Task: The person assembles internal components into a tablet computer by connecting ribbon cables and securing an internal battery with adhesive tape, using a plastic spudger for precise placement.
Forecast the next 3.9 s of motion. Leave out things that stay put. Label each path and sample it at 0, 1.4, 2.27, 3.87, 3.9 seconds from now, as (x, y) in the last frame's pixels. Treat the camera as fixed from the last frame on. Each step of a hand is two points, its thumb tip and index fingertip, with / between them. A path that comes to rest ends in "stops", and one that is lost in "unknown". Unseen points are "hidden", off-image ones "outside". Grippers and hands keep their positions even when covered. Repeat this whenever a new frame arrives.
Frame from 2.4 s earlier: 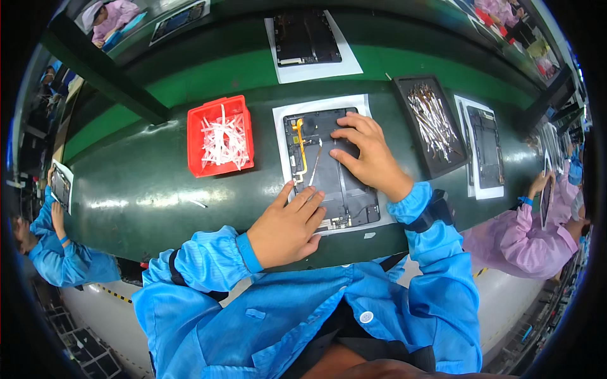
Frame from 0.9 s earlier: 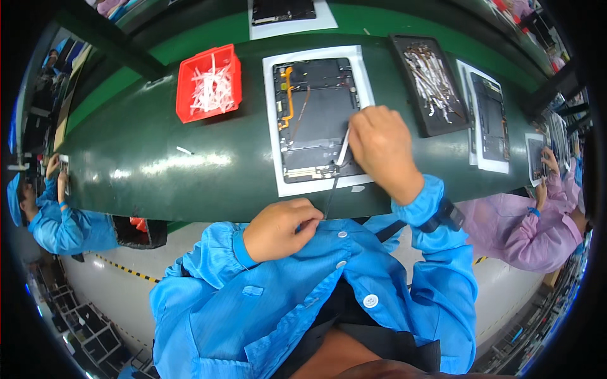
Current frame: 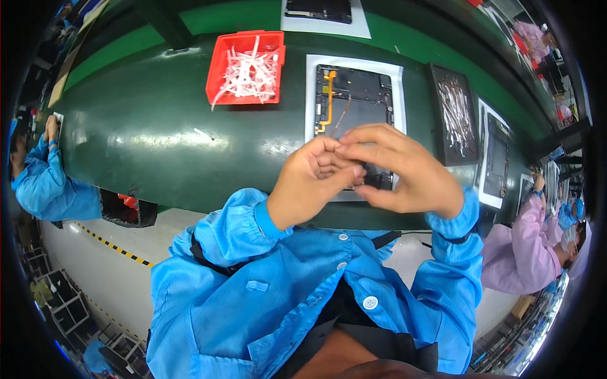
left hand: (353, 173)/(346, 155) (359, 233)/(362, 184) unknown
right hand: (361, 186)/(348, 154) (364, 109)/(366, 105) (363, 109)/(364, 104) (360, 117)/(373, 87) (360, 122)/(373, 88)

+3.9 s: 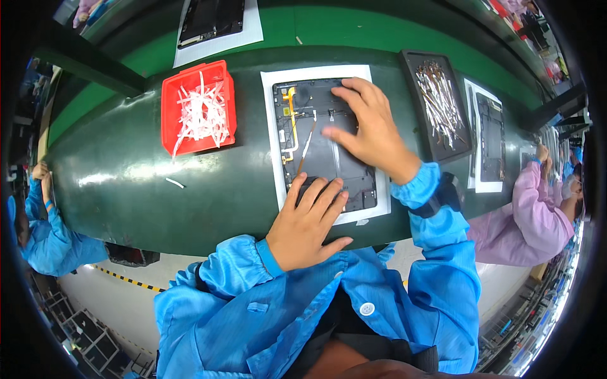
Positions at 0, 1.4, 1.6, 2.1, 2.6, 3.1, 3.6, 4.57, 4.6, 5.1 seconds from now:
open black tablet chassis: (322, 144) (298, 27) outside outside stops
open black tablet chassis: (211, 21) (211, 21) (213, 16) (210, 24) outside (336, 122) (325, 145) (325, 154) (325, 154) (329, 147)
white protective sheet: (323, 144) (294, 33) outside outside stops
white protective sheet: (218, 30) (218, 30) (222, 23) (217, 32) outside (336, 133) (328, 158) stops
long black ribbon cable: (335, 152) (336, 35) hidden hidden hidden hidden hidden hidden hidden hidden
left hand: (346, 241)/(344, 195) (233, 42)/(237, 27) (184, 21)/(181, 20) (160, 31)/(168, 38) outside (296, 161)/(289, 126) (251, 195)/(243, 167) (197, 120)/(161, 91) (196, 124)/(158, 93) (294, 230)/(304, 215)
right hand: (331, 133)/(340, 93) (360, 27)/(359, 19) outside (228, 17)/(244, 21) outside (388, 174)/(388, 150) (369, 164)/(372, 148) (444, 111)/(450, 108) (442, 113)/(448, 109) (451, 111)/(451, 106)

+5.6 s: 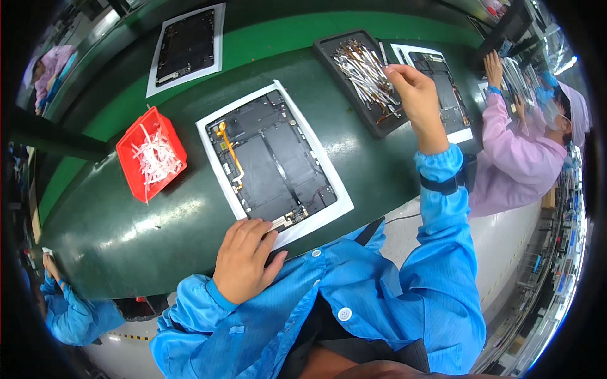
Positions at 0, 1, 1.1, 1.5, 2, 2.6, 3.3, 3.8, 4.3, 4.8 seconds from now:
thin brown ribbon cable: (384, 55) (269, 164) (275, 161) (271, 166) (271, 166) (279, 158) (273, 227) (293, 231) stops
left hand: (275, 254)/(276, 232) (258, 211)/(263, 207) (261, 212)/(265, 207) (262, 211)/(266, 208) (264, 211)/(268, 211) (249, 221)/(245, 204) (258, 219)/(240, 215) (258, 220)/(245, 213) stops
right hand: (387, 71)/(383, 70) (262, 210)/(261, 191) (261, 204)/(263, 199) (261, 212)/(261, 205) (267, 209)/(268, 202) (274, 192)/(278, 199) (285, 213)/(279, 206) (299, 206)/(286, 199) (281, 214)/(276, 209) (291, 216)/(284, 210)

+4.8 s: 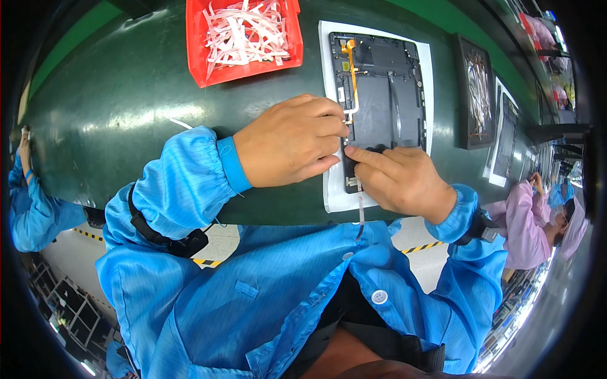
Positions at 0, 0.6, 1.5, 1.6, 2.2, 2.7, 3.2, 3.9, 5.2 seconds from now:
thin brown ribbon cable: (360, 197) (371, 109) (372, 110) (372, 110) (368, 111) (370, 112) (366, 114) (358, 111) (349, 156)
left hand: (329, 163)/(319, 154) (328, 170)/(315, 157) (328, 168)/(316, 156) (328, 168)/(315, 156) (328, 166)/(316, 154) (328, 164)/(318, 153) (322, 185)/(329, 172) (337, 167)/(333, 154) (323, 179)/(336, 171)
right hand: (365, 178)/(365, 170) (357, 145)/(354, 153) (356, 147)/(354, 152) (356, 147)/(353, 155) (354, 148)/(351, 154) (354, 146)/(349, 155) (353, 149)/(346, 158) (349, 149)/(346, 156) (342, 180)/(345, 170)

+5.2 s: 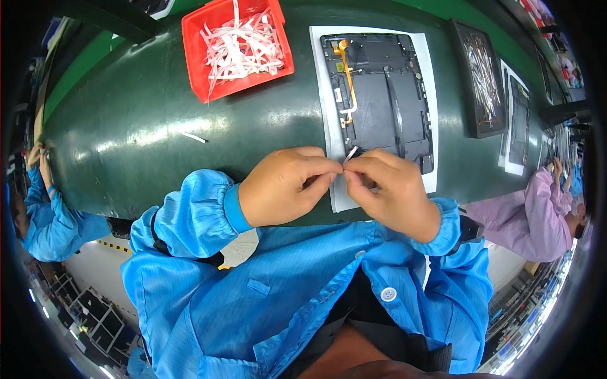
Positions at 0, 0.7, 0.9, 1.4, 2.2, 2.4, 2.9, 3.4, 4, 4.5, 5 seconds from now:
thin brown ribbon cable: (353, 154) (352, 149) (349, 151) (357, 138) (358, 129) (358, 129) (359, 128) (362, 112) (358, 123) stops
left hand: (329, 179)/(342, 171) (337, 177)/(344, 163) (341, 169)/(336, 152) (328, 148)/(329, 131) (342, 201)/(358, 161) (343, 201)/(357, 162) (343, 202)/(356, 164) (341, 200)/(356, 160) (343, 200)/(357, 161) (346, 205)/(358, 162) (346, 205)/(359, 162)
right hand: (348, 179)/(349, 169) (305, 61)/(302, 52) (337, 89)/(328, 70) (362, 135)/(361, 121) (362, 121)/(365, 111) (363, 120)/(366, 110) (362, 121)/(366, 110) (364, 134)/(370, 94) (366, 120)/(369, 111) stops

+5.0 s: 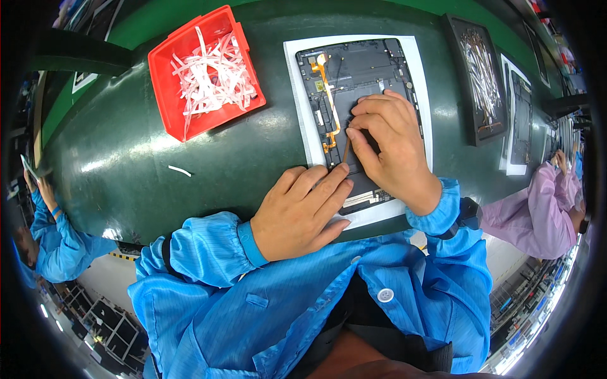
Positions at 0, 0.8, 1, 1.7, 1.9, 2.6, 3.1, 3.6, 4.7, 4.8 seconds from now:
thin brown ribbon cable: (348, 142) (345, 130) (343, 147) (334, 143) (333, 147) (336, 148) (342, 147) hidden (351, 121) (352, 120)
white adhesive backing strip: hidden hidden hidden (334, 139) (333, 145) (339, 139) (360, 119) (221, 68) hidden hidden
left hand: (338, 224)/(348, 183) (332, 216)/(343, 184) (321, 172)/(318, 153) (326, 153)/(330, 153) (327, 154)/(331, 151) (327, 159)/(329, 150) (326, 155)/(327, 145) (335, 153)/(336, 141) (340, 183)/(347, 163) (339, 184)/(347, 164)
right hand: (354, 132)/(356, 126) (350, 139)/(353, 120) (350, 134)/(350, 128) (346, 148)/(347, 136) (344, 156)/(343, 144) (345, 155)/(346, 148) (375, 115)/(378, 112) (245, 71)/(242, 60) (358, 103)/(362, 94) (358, 103)/(362, 94)

